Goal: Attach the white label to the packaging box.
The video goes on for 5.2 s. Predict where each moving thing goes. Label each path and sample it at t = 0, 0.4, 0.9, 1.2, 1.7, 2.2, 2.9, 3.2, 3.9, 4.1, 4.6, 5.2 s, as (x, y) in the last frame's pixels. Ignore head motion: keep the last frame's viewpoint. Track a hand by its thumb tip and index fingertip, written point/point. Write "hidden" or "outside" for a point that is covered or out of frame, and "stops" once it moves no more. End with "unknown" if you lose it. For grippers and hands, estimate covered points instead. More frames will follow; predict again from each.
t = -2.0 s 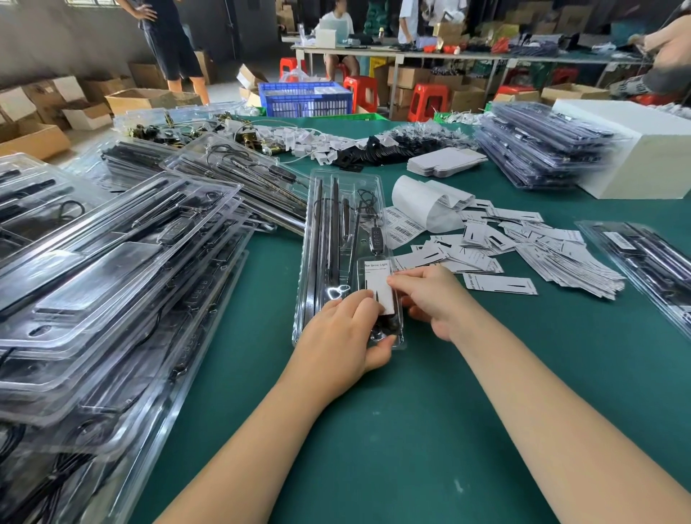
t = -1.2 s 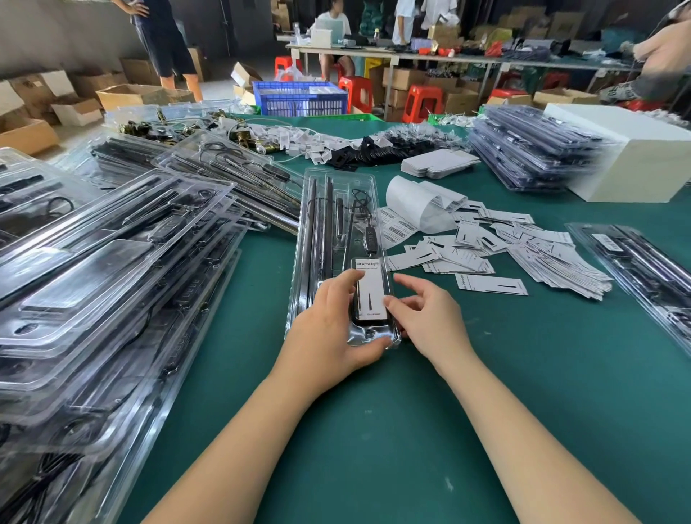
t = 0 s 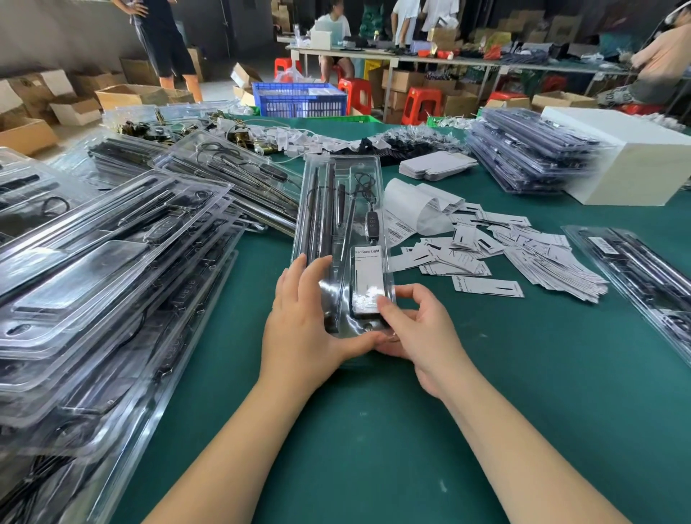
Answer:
clear plastic grow-light package: (343, 244) (336, 216) (307, 214) (309, 215) (311, 208) (311, 206) (299, 211) (299, 214) (294, 213) (298, 219) (307, 225) (323, 243)
white product label card: (368, 280) (379, 263) (362, 263) (363, 270) (364, 274) (365, 275) (357, 266) (357, 268) (354, 263) (353, 261) (357, 267) (362, 274)
left hand: (386, 336)/(333, 259) (344, 298)/(313, 268) (347, 304)/(315, 279) (344, 307)/(314, 280) (345, 307)/(314, 279) (346, 309)/(315, 279) (341, 300)/(310, 278) (341, 301)/(310, 281) (339, 298)/(309, 278) (335, 296)/(306, 276) (340, 300)/(312, 283) (342, 303)/(322, 288)
right hand: (377, 298)/(385, 295) (396, 287)/(402, 275) (372, 313)/(380, 276) (369, 331)/(367, 305) (367, 332)/(364, 304) (374, 332)/(364, 304) (374, 321)/(364, 291) (371, 323)/(368, 294) (374, 307)/(372, 289) (384, 292)/(382, 291) (391, 293)/(392, 303) (390, 291)/(404, 322)

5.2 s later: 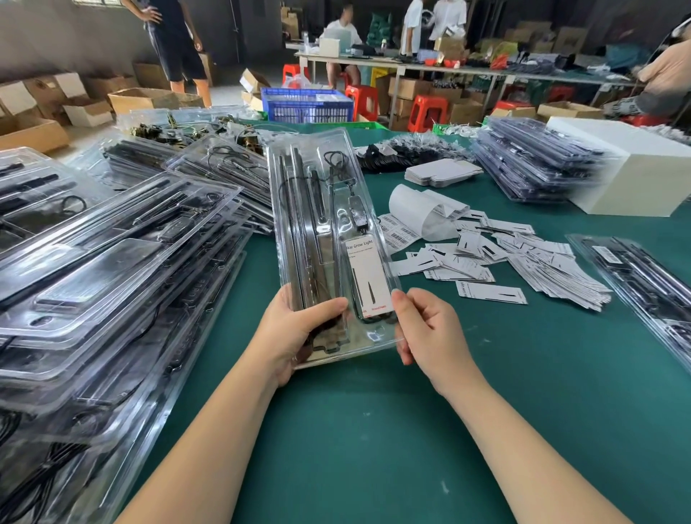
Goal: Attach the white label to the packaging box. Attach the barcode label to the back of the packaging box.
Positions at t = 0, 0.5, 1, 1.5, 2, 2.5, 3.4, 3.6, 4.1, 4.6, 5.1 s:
clear plastic grow-light package: (330, 246) (329, 247) (329, 247) (330, 248) (327, 242) (325, 238) (378, 252) (400, 154) (389, 299) (408, 314) (414, 316)
white product label card: (368, 277) (369, 277) (369, 278) (370, 280) (370, 278) (371, 279) (412, 300) (449, 244) hidden hidden hidden
left hand: (348, 305)/(328, 290) (354, 306)/(328, 292) (349, 305)/(328, 292) (349, 307)/(329, 293) (347, 307)/(329, 291) (350, 308)/(325, 286) (347, 294)/(350, 280) (315, 272)/(319, 262) (261, 261)/(297, 275) (303, 307)/(306, 293) (331, 309)/(330, 296)
right hand: (395, 294)/(409, 325) (390, 293)/(413, 328) (386, 295)/(408, 328) (393, 292)/(415, 327) (378, 329)/(364, 306) (378, 337)/(365, 305) (422, 276)/(405, 270) (464, 225)/(461, 191) (506, 310)/(464, 300) (480, 353)/(457, 328) (538, 285)/(494, 268)

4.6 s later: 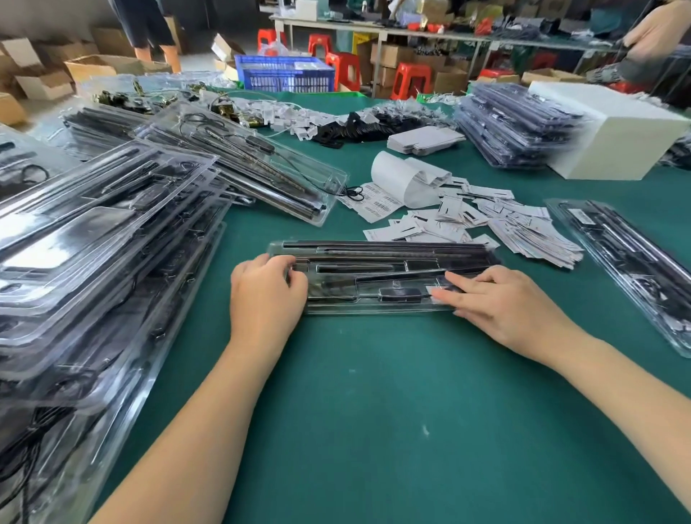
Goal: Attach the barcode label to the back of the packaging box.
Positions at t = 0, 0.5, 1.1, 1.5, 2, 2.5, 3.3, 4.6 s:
long strip of barcode stickers: (402, 183) (402, 183) (402, 183) (402, 183) (381, 171) (322, 137) (355, 210) (303, 201)
left hand: (287, 275)/(289, 261) (315, 275)/(314, 263) (311, 270)/(315, 266) (309, 272)/(315, 269) (309, 271)/(314, 268) (313, 264)/(313, 247) (336, 284)/(348, 280) (305, 232)/(312, 228)
right hand: (460, 312)/(438, 289) (516, 247)/(474, 232) (489, 235)/(474, 238) (422, 221)/(420, 213) (394, 199)/(391, 187) (396, 183)/(390, 178) (386, 264)/(409, 235) (381, 184)/(366, 164)

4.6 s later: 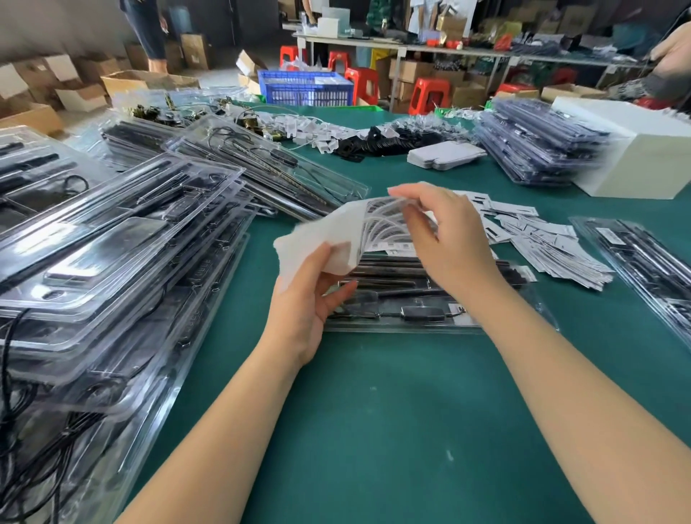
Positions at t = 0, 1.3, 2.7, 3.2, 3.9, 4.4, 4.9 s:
long strip of barcode stickers: (356, 229) (372, 227) (406, 264) (406, 267) (442, 236) (585, 248) (585, 248)
small barcode sticker: hidden hidden (379, 259) (378, 260) (294, 245) (321, 241) (358, 270)
left hand: (330, 246)/(336, 242) (341, 261)/(346, 247) (387, 293)/(390, 268) (385, 291)/(390, 271) (288, 245)/(297, 239) (322, 244)/(316, 236) (367, 280)/(355, 239)
right hand: (407, 201)/(393, 181) (381, 251)/(382, 246) (398, 283)/(395, 260) (397, 289)/(392, 266) (464, 219)/(478, 208) (448, 215)/(456, 204) (382, 262)/(375, 283)

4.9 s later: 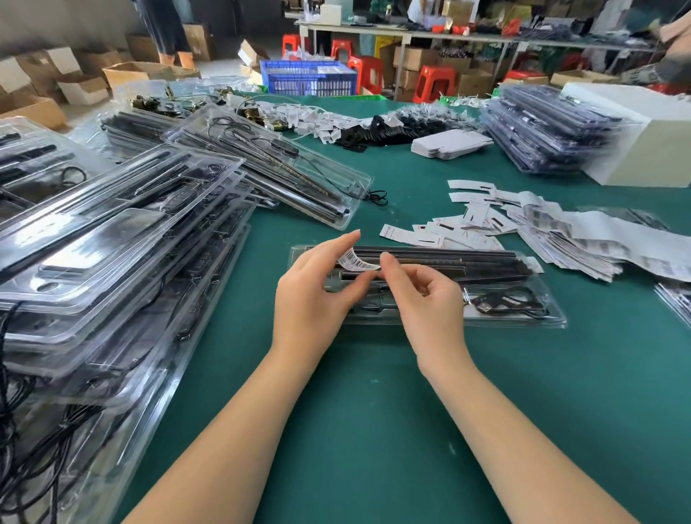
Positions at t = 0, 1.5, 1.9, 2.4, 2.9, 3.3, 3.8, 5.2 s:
clear plastic grow-light package: (423, 285) (423, 285) (423, 285) (423, 285) (423, 285) (423, 285) (423, 285) (418, 270)
small barcode sticker: (358, 261) (377, 265) (364, 274) (350, 287) (340, 296) (341, 298) (335, 297) (315, 268)
left hand: (368, 272)/(356, 230) (356, 263)/(354, 265) (346, 266)/(346, 275) (327, 275)/(319, 294) (319, 284)/(310, 298) (322, 290)/(311, 300) (322, 281)/(307, 274) (294, 256)/(274, 242)
right hand: (383, 253)/(377, 275) (397, 260)/(396, 266) (386, 264)/(385, 279) (369, 270)/(369, 289) (357, 284)/(365, 303) (353, 288)/(367, 300) (342, 316)/(339, 288) (532, 260)/(519, 256)

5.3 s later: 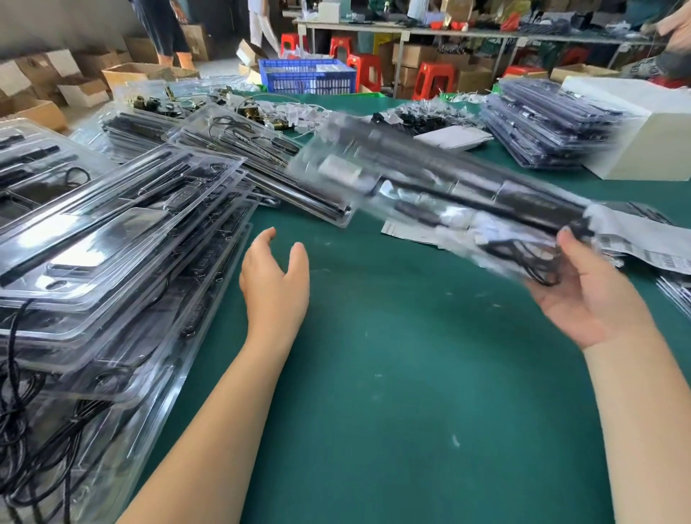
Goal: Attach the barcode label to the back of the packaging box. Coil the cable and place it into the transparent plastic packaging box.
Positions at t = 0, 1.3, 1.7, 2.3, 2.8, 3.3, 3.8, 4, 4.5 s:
clear plastic grow-light package: (443, 200) (409, 256) (550, 250) outside outside (665, 208) stops
long strip of barcode stickers: (632, 232) (632, 232) (632, 232) (632, 232) (632, 232) (569, 191) (533, 175) (553, 202) (553, 202)
small barcode sticker: (341, 170) hidden hidden hidden (626, 213) (632, 208) stops
left hand: (296, 244)/(272, 226) (378, 287)/(383, 267) (356, 271)/(359, 257) (359, 279)/(363, 264) (363, 278)/(367, 264) (363, 276)/(367, 263) (361, 277)/(366, 263) (348, 262)/(354, 248) (307, 240)/(315, 228)
right hand: (557, 228)/(553, 221) (421, 265)/(422, 261) unknown

